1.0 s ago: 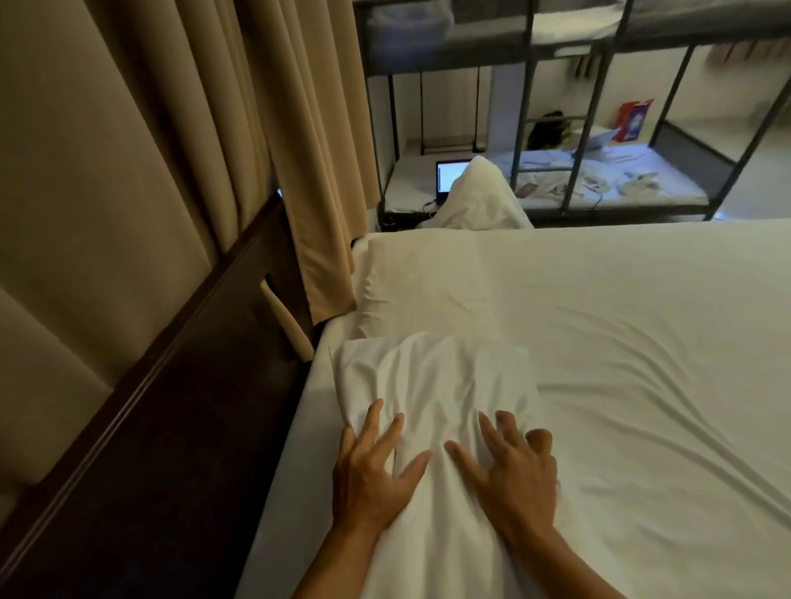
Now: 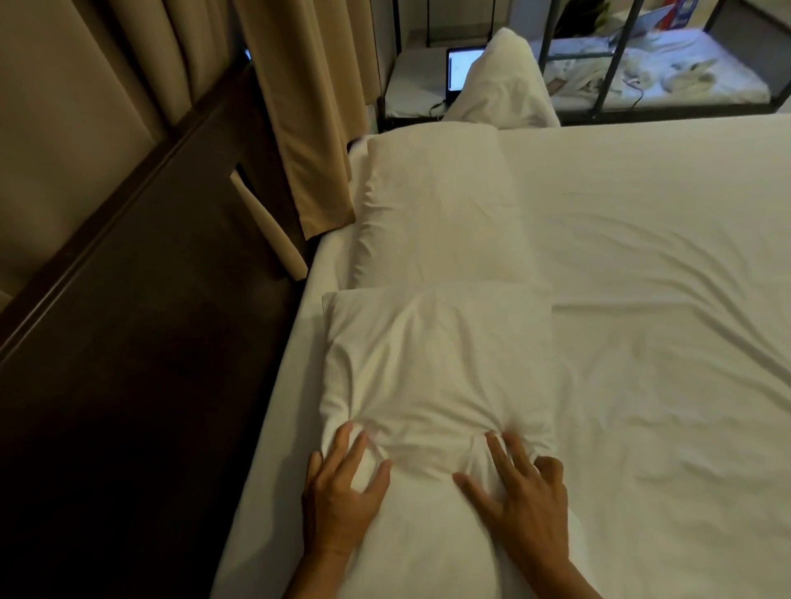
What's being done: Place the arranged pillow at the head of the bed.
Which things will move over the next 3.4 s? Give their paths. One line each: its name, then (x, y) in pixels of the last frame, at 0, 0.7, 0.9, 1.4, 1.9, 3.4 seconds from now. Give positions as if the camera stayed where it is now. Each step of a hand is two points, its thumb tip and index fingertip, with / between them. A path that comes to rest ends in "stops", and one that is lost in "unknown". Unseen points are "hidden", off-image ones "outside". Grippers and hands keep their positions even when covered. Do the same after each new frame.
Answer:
left hand: (387, 463)/(369, 438) (401, 389)/(388, 351) (407, 392)/(396, 358) (407, 420)/(396, 386) (367, 462)/(349, 427) (413, 451)/(399, 406)
right hand: (459, 477)/(486, 445) (464, 390)/(485, 348) (465, 386)/(478, 352) (443, 420)/(460, 381) (486, 463)/(515, 418) (445, 458)/(462, 407)

